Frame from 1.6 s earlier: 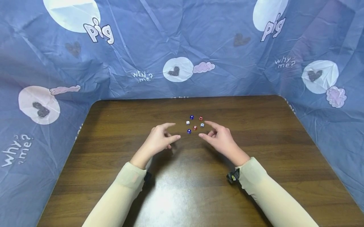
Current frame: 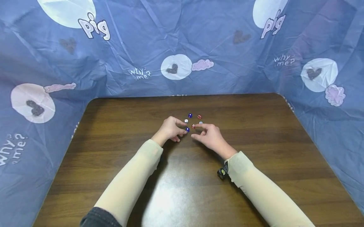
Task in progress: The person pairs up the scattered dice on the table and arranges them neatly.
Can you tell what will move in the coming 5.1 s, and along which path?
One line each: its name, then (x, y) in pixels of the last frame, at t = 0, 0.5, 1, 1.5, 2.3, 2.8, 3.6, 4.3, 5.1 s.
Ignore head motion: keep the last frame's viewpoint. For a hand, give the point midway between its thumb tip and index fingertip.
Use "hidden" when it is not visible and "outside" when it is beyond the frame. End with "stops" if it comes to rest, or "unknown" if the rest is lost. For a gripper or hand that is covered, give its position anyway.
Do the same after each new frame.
blue die: (187, 129) (188, 129) (188, 131) (187, 137) (186, 150) stops
left hand: (185, 128) (186, 130) (186, 132) (185, 137) (184, 150) stops
right hand: (191, 129) (191, 130) (191, 131) (190, 133) (183, 148) (183, 148) (182, 148) (184, 145) (192, 116)

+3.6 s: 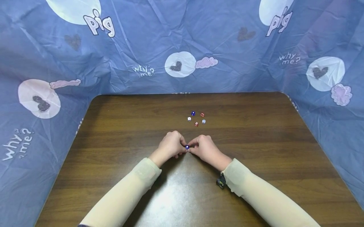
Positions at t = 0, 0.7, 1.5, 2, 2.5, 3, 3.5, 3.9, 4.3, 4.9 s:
blue die: (193, 113) (193, 113) (193, 113) (193, 113) (193, 113) (193, 113) (195, 112) (197, 115) (196, 123) (196, 139)
right hand: (185, 146) (187, 143) (196, 114) (192, 113) (191, 114) (191, 114) (192, 113) (194, 116) (193, 123) (192, 138)

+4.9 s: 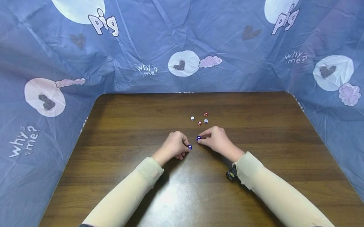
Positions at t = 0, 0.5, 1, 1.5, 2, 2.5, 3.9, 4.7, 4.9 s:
blue die: (198, 138) (195, 146) stops
left hand: (188, 148) (188, 148) (188, 149) (188, 148) (188, 148) (188, 148) (188, 119) (191, 119) (191, 119)
right hand: (195, 138) (192, 146) stops

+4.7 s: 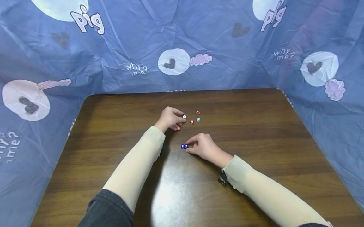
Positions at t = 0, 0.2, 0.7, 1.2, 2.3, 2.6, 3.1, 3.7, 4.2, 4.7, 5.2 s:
white die: (185, 117) (184, 117) (185, 117) (185, 117) (183, 129) (181, 135) (182, 139) stops
left hand: (183, 117) (183, 118) (184, 119) (184, 119) (181, 130) (180, 137) (181, 140) stops
right hand: (184, 146) (184, 146) (184, 146) (184, 146) (183, 146) (183, 146) (183, 147) (183, 146) (183, 146) (190, 142) (196, 126)

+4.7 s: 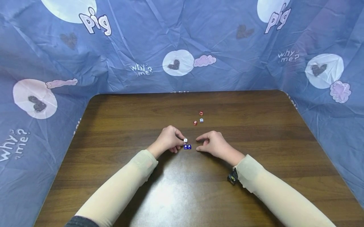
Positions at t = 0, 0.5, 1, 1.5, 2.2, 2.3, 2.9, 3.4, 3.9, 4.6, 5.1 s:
white die with blue pips: (201, 120) (201, 120) (201, 120) (201, 120) (202, 120) (202, 120) (198, 127) (192, 136) (189, 139) stops
right hand: (193, 143) (199, 127) (200, 120) (199, 120) (199, 121) (199, 121) (196, 128) (190, 136) (186, 140) stops

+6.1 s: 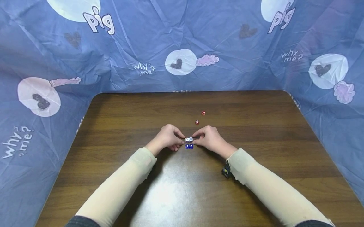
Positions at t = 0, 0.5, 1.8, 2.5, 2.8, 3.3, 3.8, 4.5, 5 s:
red die: (197, 122) (197, 122) (197, 122) (198, 122) (197, 122) (197, 122) (194, 123) (187, 130) (187, 134)
left hand: (183, 140) (184, 142) (190, 124) (195, 123) (196, 123) (196, 123) (193, 124) (186, 132) (186, 134)

